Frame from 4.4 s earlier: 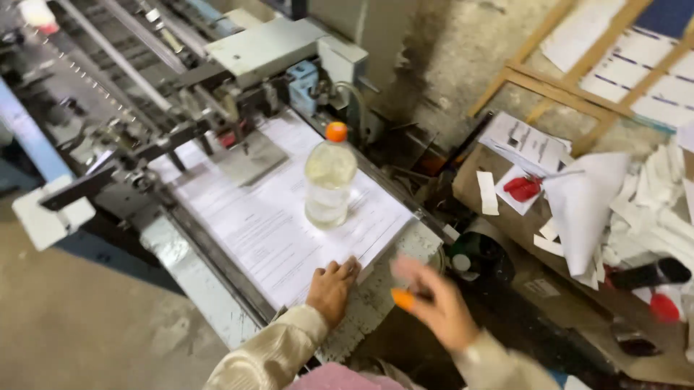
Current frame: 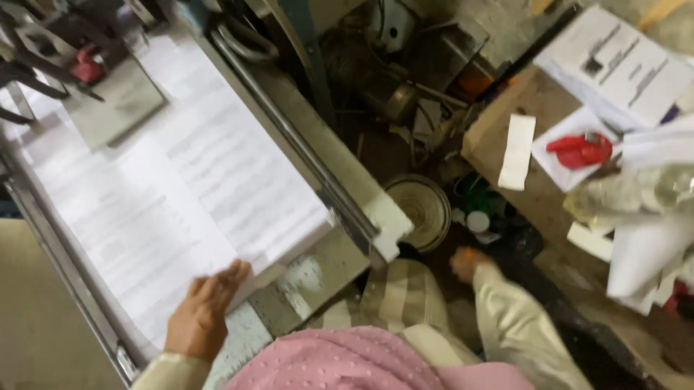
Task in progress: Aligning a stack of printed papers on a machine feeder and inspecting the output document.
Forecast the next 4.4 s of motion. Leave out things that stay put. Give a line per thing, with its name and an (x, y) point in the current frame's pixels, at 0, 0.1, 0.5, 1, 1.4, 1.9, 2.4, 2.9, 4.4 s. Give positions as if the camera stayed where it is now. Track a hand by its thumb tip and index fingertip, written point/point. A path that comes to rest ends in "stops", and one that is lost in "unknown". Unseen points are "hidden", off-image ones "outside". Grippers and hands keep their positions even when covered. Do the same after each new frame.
left hand: (207, 299)/(243, 261) (211, 295)/(242, 259) (223, 295)/(251, 262) (241, 304)/(228, 273) (232, 311)/(214, 287) (238, 307)/(221, 288) (247, 296)/(232, 274) (245, 291)/(235, 272) (219, 351)/(202, 320)
right hand: (450, 268)/(452, 270) (459, 243)/(455, 245) (402, 259)/(398, 251) (378, 290)/(375, 284) (378, 319)/(372, 305) (358, 317)/(356, 289) (284, 234)/(282, 166) (323, 244)/(313, 185) (248, 301)/(228, 278)

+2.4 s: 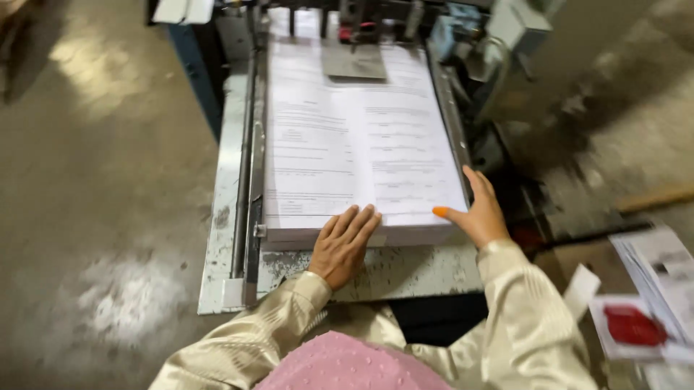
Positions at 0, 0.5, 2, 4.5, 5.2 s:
left hand: (361, 240)/(377, 212) (369, 234)/(383, 212) (351, 254)/(373, 218) (391, 9)/(405, 3) (365, 241)/(390, 209)
right hand: (437, 210)/(467, 167) (465, 236)/(483, 192) (370, 242)/(376, 212) (371, 226)/(366, 206) (380, 243)/(382, 216)

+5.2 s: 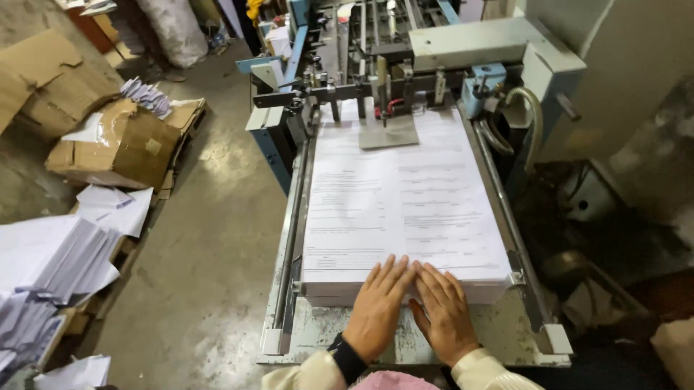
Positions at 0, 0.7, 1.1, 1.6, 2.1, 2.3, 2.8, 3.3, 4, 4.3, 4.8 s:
left hand: (393, 297)/(414, 265) (400, 291)/(413, 267) (408, 295)/(425, 277) (416, 298)/(427, 277) (414, 296)/(426, 278) (412, 296)/(424, 278) (401, 295)/(423, 271) (414, 296)/(427, 277) stops
right hand: (412, 299)/(410, 273) (464, 265)/(487, 221) (466, 263)/(508, 218) (466, 258)/(509, 220) (467, 259)/(510, 222) (466, 259)/(513, 223) (478, 263)/(516, 223) (468, 260)/(511, 224) stops

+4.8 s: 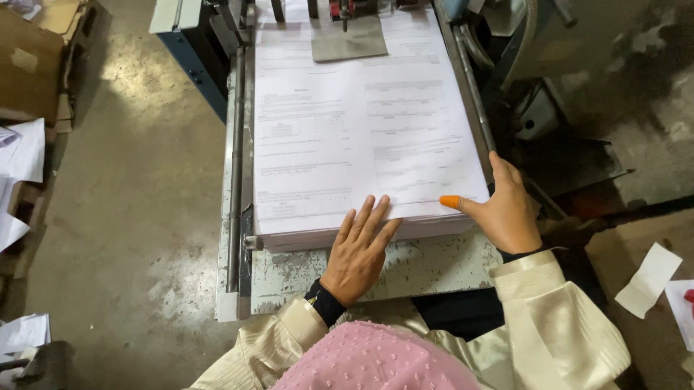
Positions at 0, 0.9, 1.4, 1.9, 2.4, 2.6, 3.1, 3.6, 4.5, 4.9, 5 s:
left hand: (383, 239)/(403, 215) (383, 240)/(407, 216) (384, 243)/(410, 221) (378, 243)/(404, 216) (370, 244)/(398, 218) (369, 245)/(396, 216) (371, 244)/(400, 220) (365, 244)/(397, 219) (374, 244)/(399, 219) stops

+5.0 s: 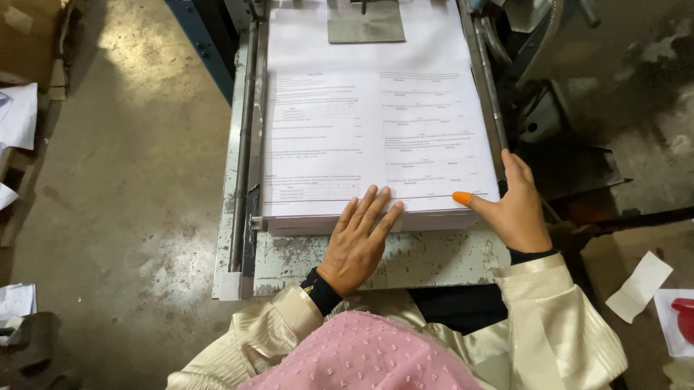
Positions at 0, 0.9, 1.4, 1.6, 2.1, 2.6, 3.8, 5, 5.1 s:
right hand: (460, 195)/(508, 151) (457, 196)/(507, 150) (457, 195)/(503, 149) (458, 201)/(493, 150) stops

